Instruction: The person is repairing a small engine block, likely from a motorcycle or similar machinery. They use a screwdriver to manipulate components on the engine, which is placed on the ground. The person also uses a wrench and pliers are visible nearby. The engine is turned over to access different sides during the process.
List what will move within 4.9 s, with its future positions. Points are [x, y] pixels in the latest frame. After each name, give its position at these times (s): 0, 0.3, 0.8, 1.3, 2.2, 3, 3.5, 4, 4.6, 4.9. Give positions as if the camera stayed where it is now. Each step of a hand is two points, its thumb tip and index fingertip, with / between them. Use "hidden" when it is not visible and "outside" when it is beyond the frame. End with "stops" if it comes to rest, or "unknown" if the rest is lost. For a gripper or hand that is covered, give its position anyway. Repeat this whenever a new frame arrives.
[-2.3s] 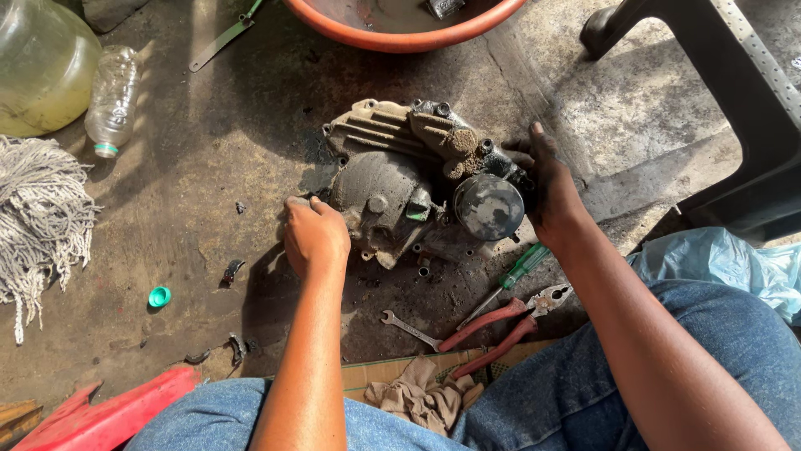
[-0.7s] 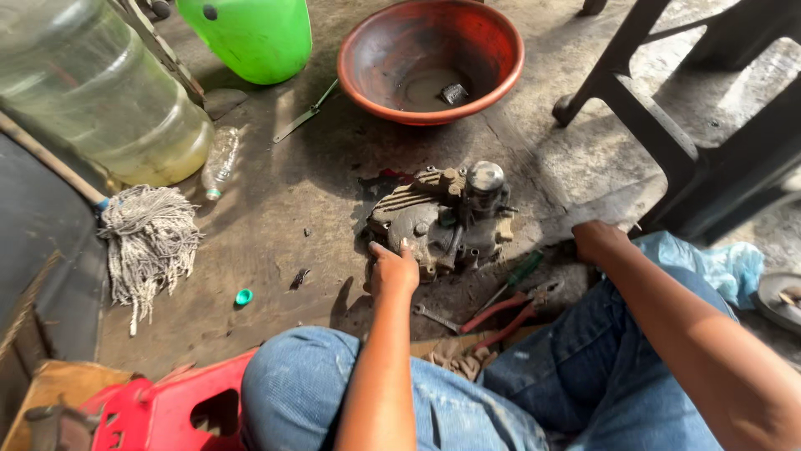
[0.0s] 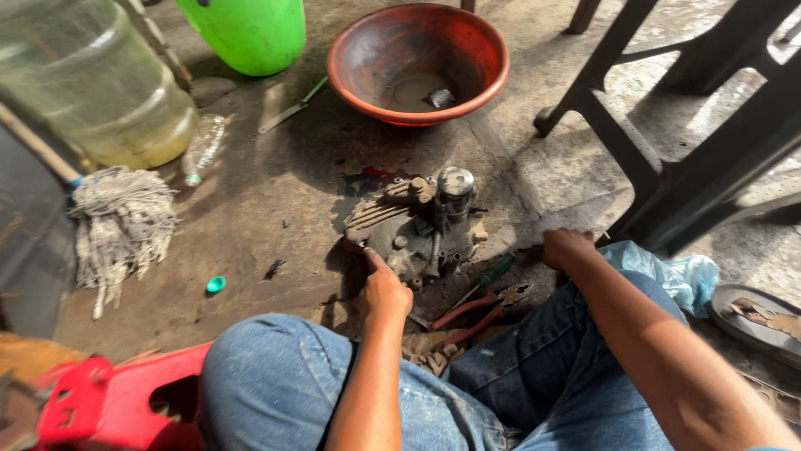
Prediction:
small flat metal scraper: hidden [511, 217] [492, 225] [486, 220] [493, 226] [493, 230] [494, 229] [491, 228] [485, 218] [488, 235]
left hand: [402, 287]/[361, 246] [413, 289]/[369, 243] [409, 280]/[367, 237] [407, 279]/[371, 238] stops
right hand: [556, 256]/[548, 244] [517, 220]/[523, 218] [501, 230]/[495, 220] [502, 228]/[492, 212] [503, 235]/[501, 226] [498, 236]/[500, 227] [500, 233]/[500, 221] [500, 233]/[498, 220] [495, 233]/[490, 227] [491, 239]/[492, 229]

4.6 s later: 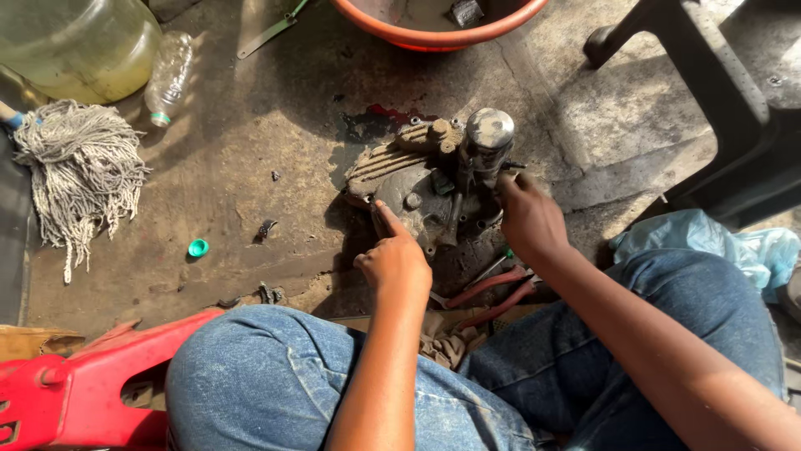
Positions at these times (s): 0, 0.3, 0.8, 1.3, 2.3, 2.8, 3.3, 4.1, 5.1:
dirty metal engine block: [433, 183] [435, 191] [446, 200] [449, 205] [440, 183] [435, 179] [442, 180] [432, 180] [435, 181]
small flat metal scraper: [503, 185] [506, 205] [553, 200] [522, 228] [506, 206] [489, 206] [488, 230] [461, 227] [480, 235]
left hand: [410, 260]/[369, 200] [411, 277]/[370, 208] [388, 223]/[376, 234] [390, 209]/[373, 187] [399, 180]/[381, 163] [399, 178]/[382, 163] [396, 176]/[378, 164] stops
right hand: [513, 202]/[506, 194] [509, 210]/[510, 198] [557, 206]/[553, 199] [515, 234]/[508, 224] [519, 217]/[493, 204] [509, 219]/[482, 199] [503, 242]/[483, 235] [471, 250]/[458, 237] [476, 242]/[487, 233]

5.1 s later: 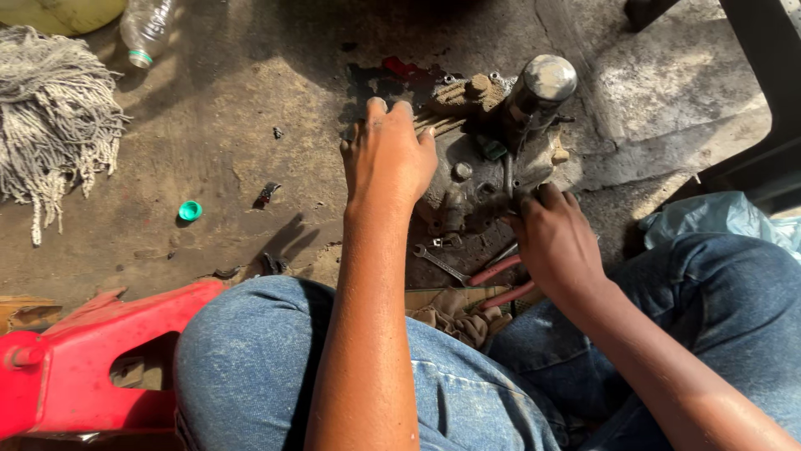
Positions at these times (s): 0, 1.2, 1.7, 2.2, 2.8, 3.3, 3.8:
small flat metal scraper: [513, 208] [492, 197] [498, 201] [490, 198] [491, 198] [497, 203] [491, 213]
right hand: [510, 216]/[520, 206] [510, 196]/[513, 206] [513, 205]/[515, 210] [503, 214]/[503, 209] [510, 212]/[509, 217] [518, 215]/[517, 212] [508, 220]/[507, 224]

